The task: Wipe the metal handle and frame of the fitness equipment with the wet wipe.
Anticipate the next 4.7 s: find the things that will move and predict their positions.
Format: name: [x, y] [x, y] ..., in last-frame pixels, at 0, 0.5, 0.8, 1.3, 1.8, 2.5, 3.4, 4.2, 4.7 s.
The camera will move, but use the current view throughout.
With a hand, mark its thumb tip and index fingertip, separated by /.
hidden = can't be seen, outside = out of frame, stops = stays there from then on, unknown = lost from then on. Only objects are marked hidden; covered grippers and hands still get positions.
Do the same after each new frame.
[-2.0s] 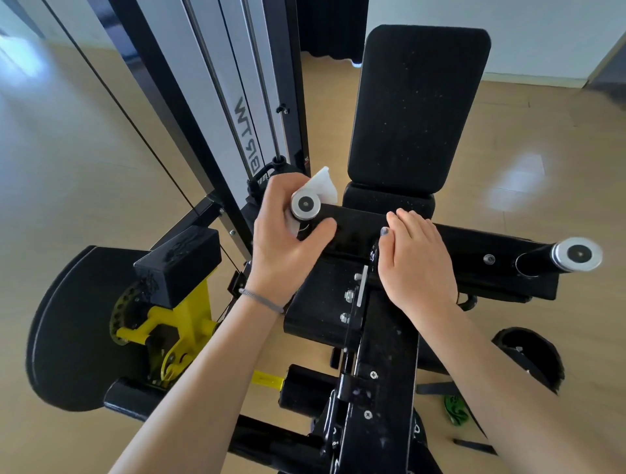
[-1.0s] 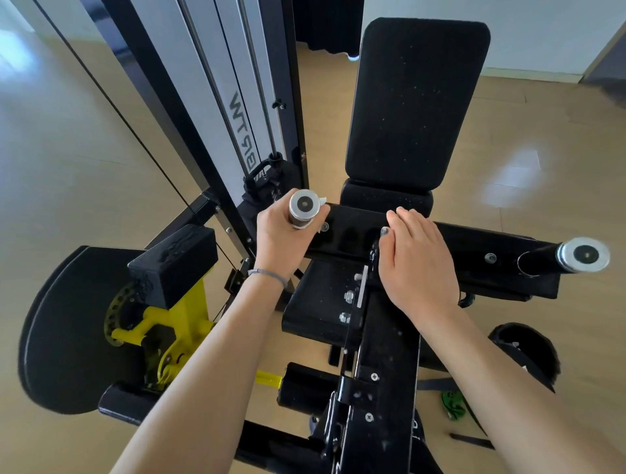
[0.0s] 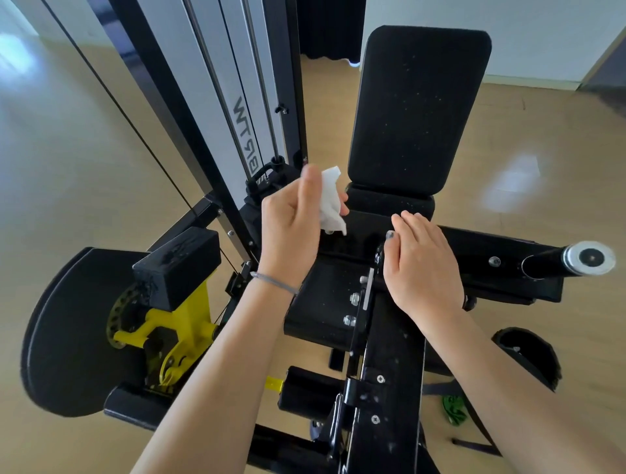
white wet wipe: [331, 200] [318, 186] [323, 232] [327, 223] [326, 212] [339, 272] [412, 310] [409, 314] [418, 273]
left hand: [309, 166]/[338, 211] [292, 168]/[322, 174] [317, 181]/[334, 201] [340, 233]/[320, 198] [337, 201]/[319, 205] [330, 264]/[339, 266] [403, 328]/[406, 312] [397, 337]/[403, 305] [399, 286]/[408, 268]
right hand: [395, 233]/[399, 216] [396, 232]/[399, 217] [395, 232]/[398, 216] [394, 231]/[398, 216] [395, 232]/[398, 216] [462, 220]/[438, 211] [443, 260]/[432, 296] [443, 259]/[429, 288] [474, 240]/[455, 259]

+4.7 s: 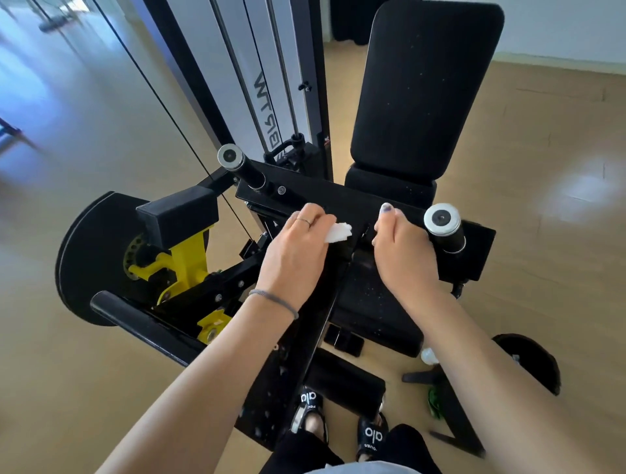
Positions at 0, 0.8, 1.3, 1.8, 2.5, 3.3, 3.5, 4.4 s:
white wet wipe: [336, 233] [335, 236] [332, 262] [308, 292] [294, 304] [295, 366] [261, 349] [276, 347]
left hand: [317, 241]/[329, 226] [301, 267]/[319, 234] [323, 300]/[321, 263] [301, 316]/[299, 308] [286, 315]/[286, 320] [282, 381]/[283, 382] [259, 362]/[259, 358] [266, 369]/[273, 349]
right hand: [392, 208]/[381, 227] [365, 224]/[359, 251] [365, 221]/[360, 255] [366, 222]/[361, 255] [367, 223]/[363, 256] [366, 225]/[364, 251] [368, 225]/[364, 251] [330, 311]/[339, 302]

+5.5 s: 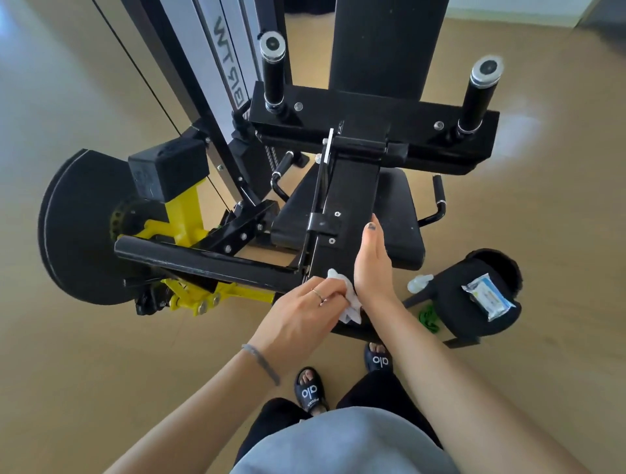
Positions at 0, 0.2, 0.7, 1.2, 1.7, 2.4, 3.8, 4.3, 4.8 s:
white wet wipe: [344, 295] [315, 305] [300, 301] [346, 304] [335, 307] [321, 310] [355, 206] [301, 239] [300, 221]
left hand: [335, 307]/[338, 309] [298, 315]/[309, 316] [291, 298]/[297, 300] [341, 328]/[338, 320] [343, 306]/[349, 315] [325, 307]/[316, 304] [341, 216]/[344, 220] [298, 242]/[303, 234] [298, 223]/[283, 240]
right hand: [372, 224]/[375, 213] [372, 226]/[376, 212] [371, 226]/[375, 214] [371, 226]/[374, 214] [368, 228]/[373, 217] [372, 225]/[375, 213] [380, 214]/[368, 209] [370, 224]/[376, 216] [369, 221]/[369, 221]

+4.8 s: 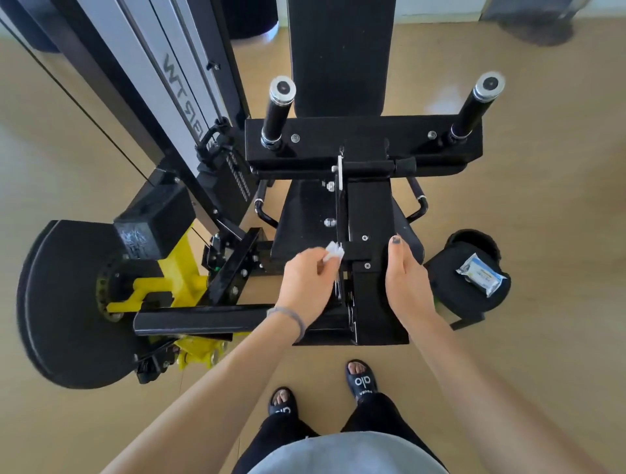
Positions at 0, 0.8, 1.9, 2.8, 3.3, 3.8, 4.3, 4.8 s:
white wet wipe: [333, 253] [339, 179] [336, 263] [344, 314] [336, 317] [239, 315] [174, 320] [166, 320]
left hand: [330, 255]/[322, 277] [332, 182]/[340, 191] [330, 266]/[331, 272] [344, 321]/[330, 290] [325, 332]/[313, 311] [236, 331]/[221, 311] [177, 338]/[159, 312] [176, 334]/[159, 309]
right hand: [398, 238]/[390, 237] [394, 240]/[391, 232] [391, 241]/[389, 235] [391, 240]/[392, 238] [389, 242]/[392, 237] [293, 279]/[300, 258] [274, 289]/[285, 315] [276, 287]/[287, 318]

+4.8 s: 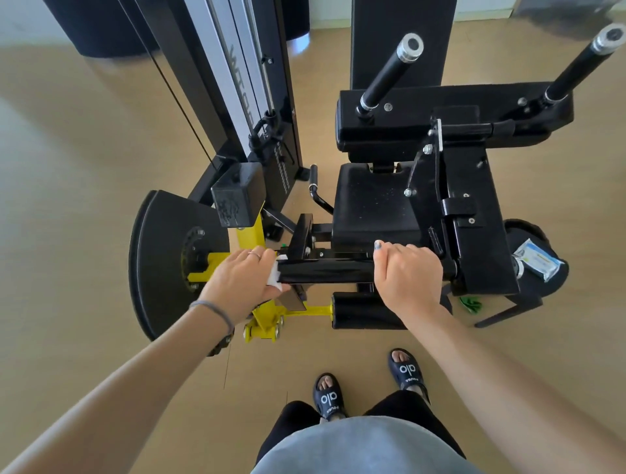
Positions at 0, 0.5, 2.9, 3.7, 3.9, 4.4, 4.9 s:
white wet wipe: [276, 272] [265, 265] hidden [406, 289] [369, 291] [300, 258] [295, 253]
left hand: [287, 285]/[267, 263] [260, 268]/[257, 261] unknown
right hand: [388, 238]/[391, 271] [387, 237]/[388, 267] [319, 246]/[328, 270] [389, 187]/[376, 224] [382, 197]/[375, 235] [327, 228]/[325, 259] [290, 237]/[295, 249]

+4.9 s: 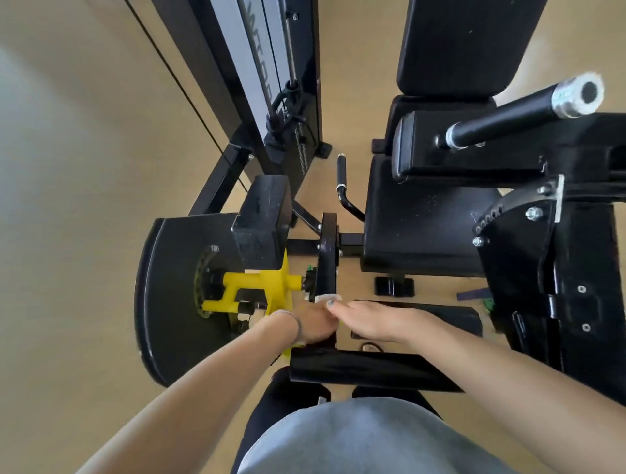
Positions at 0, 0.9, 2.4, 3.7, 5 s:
white wet wipe: [328, 300] [318, 262] [323, 227] [325, 243] [244, 230]
left hand: [340, 321]/[334, 319] [328, 292]/[315, 266] [321, 269]/[319, 265] [316, 271]/[322, 272] [212, 230]/[213, 222]
right hand: [329, 299]/[330, 301] [319, 272]/[317, 263] [318, 232]/[324, 234] [325, 253]/[325, 252] [249, 245]/[249, 234]

